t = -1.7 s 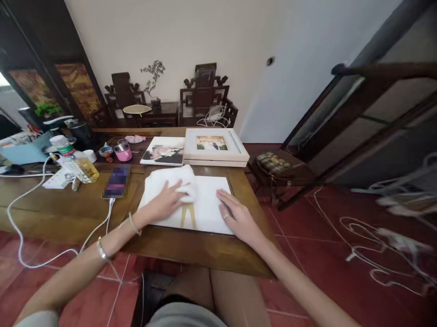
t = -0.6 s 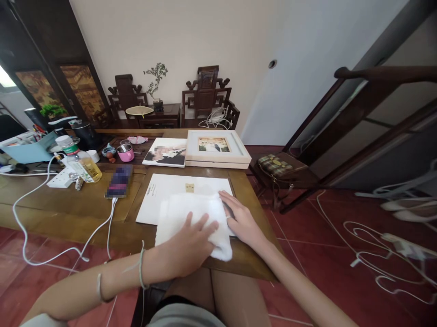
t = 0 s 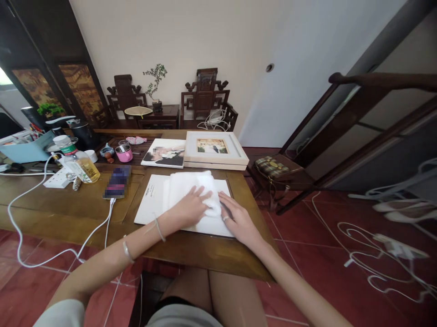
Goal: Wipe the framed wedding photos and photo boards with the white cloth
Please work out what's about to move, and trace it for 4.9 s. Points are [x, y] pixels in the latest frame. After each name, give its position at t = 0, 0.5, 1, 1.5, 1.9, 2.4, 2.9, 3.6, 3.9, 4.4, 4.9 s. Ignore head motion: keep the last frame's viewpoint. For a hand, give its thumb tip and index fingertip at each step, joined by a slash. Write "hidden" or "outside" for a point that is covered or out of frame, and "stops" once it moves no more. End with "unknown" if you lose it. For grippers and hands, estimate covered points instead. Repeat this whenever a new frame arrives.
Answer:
white cloth: [192, 193] [197, 197] [200, 234] [210, 181] [188, 183] [191, 188] [190, 226] [162, 177] [160, 207] [154, 174] [152, 207]
left hand: [202, 212]/[208, 211] [211, 218]/[214, 212] [222, 261]/[219, 258] [229, 193]/[229, 195] [200, 198]/[202, 200] [204, 207]/[206, 206] [207, 253]/[205, 248] [176, 188]/[177, 189] [165, 229]/[177, 235] [165, 186]/[167, 188] [156, 229]/[162, 233]
right hand: [220, 208]/[213, 196] [228, 200]/[222, 190] [226, 201]/[219, 192] [219, 208]/[211, 199] [222, 206]/[213, 199] [220, 207]/[214, 194] [222, 210]/[213, 195] [219, 207]/[213, 195] stops

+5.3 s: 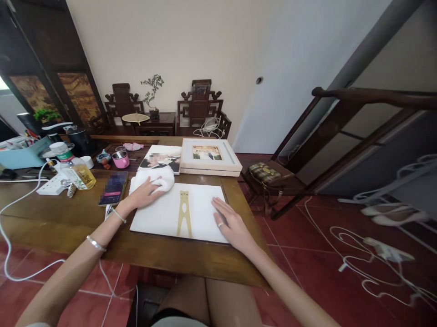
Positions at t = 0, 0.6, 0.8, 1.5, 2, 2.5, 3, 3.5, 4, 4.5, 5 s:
white cloth: [152, 180] [156, 203] [161, 182] [169, 194] [181, 218] [183, 187] [189, 222] [203, 218] [185, 193] [189, 184] [185, 226]
left hand: [165, 191]/[163, 194] [165, 223]/[167, 224] [174, 195]/[175, 195] [182, 211]/[186, 211] [197, 244]/[199, 242] [199, 201]/[202, 200] [208, 248]/[203, 243] [227, 242]/[226, 235] [191, 208]/[200, 210] [193, 196]/[202, 199] [192, 254]/[201, 250]
right hand: [214, 213]/[208, 200] [214, 213]/[208, 201] [215, 213]/[209, 201] [214, 213]/[209, 201] [214, 213]/[209, 201] [214, 213]/[208, 201] [216, 214]/[208, 200] [233, 200]/[220, 194] [214, 215]/[207, 203] [214, 214]/[207, 203] [217, 218]/[208, 204]

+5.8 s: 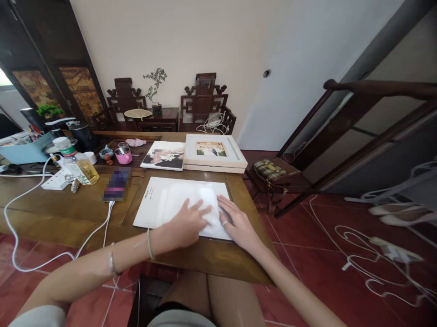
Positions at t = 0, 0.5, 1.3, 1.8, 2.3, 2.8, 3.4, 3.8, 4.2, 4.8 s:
white cloth: [189, 206] [166, 186] [162, 178] [154, 220] [159, 182] [156, 192] [175, 180] [182, 184] [187, 218] [190, 185]
left hand: [196, 227]/[206, 226] [167, 201]/[180, 203] [163, 186]/[172, 191] [143, 239]/[159, 253] [156, 196]/[166, 199] [153, 204]/[161, 206] [175, 186]/[181, 188] [188, 196]/[197, 197] [196, 240]/[205, 237] [197, 203]/[206, 200]

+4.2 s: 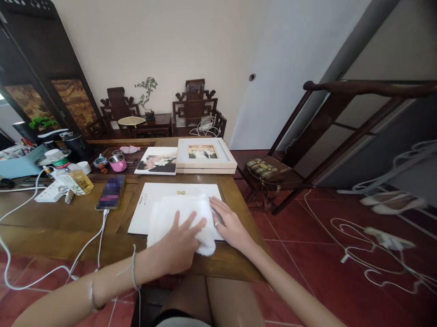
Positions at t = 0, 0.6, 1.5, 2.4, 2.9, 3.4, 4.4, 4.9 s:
white cloth: [181, 223] [183, 190] [199, 186] [179, 214] [146, 211] [146, 185] [171, 212] [172, 193]
left hand: [190, 244]/[199, 240] [190, 206]/[199, 203] [208, 195]/[215, 197] [179, 236]/[194, 239] [143, 229]/[153, 237] [149, 197]/[159, 196] [177, 227]/[193, 225] [181, 207]/[191, 210]

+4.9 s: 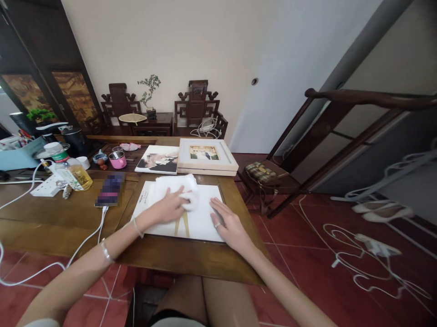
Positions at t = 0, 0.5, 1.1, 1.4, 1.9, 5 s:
white cloth: [173, 193] [180, 222] [196, 194] [198, 237] [138, 204] hidden
left hand: [182, 207]/[191, 210] [189, 251]/[198, 250] [207, 213]/[217, 211] [207, 271]/[216, 271] [139, 225]/[150, 226] unknown
right hand: [212, 214]/[206, 202] [213, 215]/[206, 202] [232, 202]/[222, 194] [236, 202]/[223, 195] [183, 239]/[175, 218] [166, 173]/[165, 170]

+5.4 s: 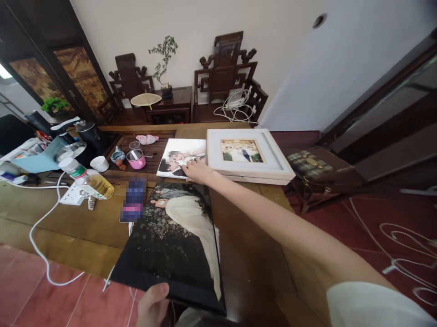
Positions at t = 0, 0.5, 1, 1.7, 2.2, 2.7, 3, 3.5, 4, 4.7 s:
large dark bride photo board with white back and gold stand: [175, 239] [166, 218] [170, 181] [179, 178] [173, 180] [174, 180] [181, 182] [183, 181] [182, 183] [177, 181]
small white couple photo board: [182, 158] [178, 150] [176, 143] [179, 150] [181, 158] stops
left hand: [165, 285]/[178, 254] [157, 241]/[167, 222] [162, 190]/[158, 185] [181, 184]/[179, 187] [183, 182]/[184, 187] [183, 181]/[183, 185] [180, 176]/[181, 182] [181, 175]/[182, 181] [183, 175]/[186, 185] [218, 161]/[208, 160]
right hand: [187, 177]/[184, 167] [185, 158]/[178, 153] [191, 149]/[179, 145] [186, 161]/[176, 154] [190, 176]/[180, 169] [189, 180]/[181, 173] [204, 163]/[198, 157] [275, 164]/[277, 165] [275, 166]/[271, 166] [277, 162]/[283, 164]

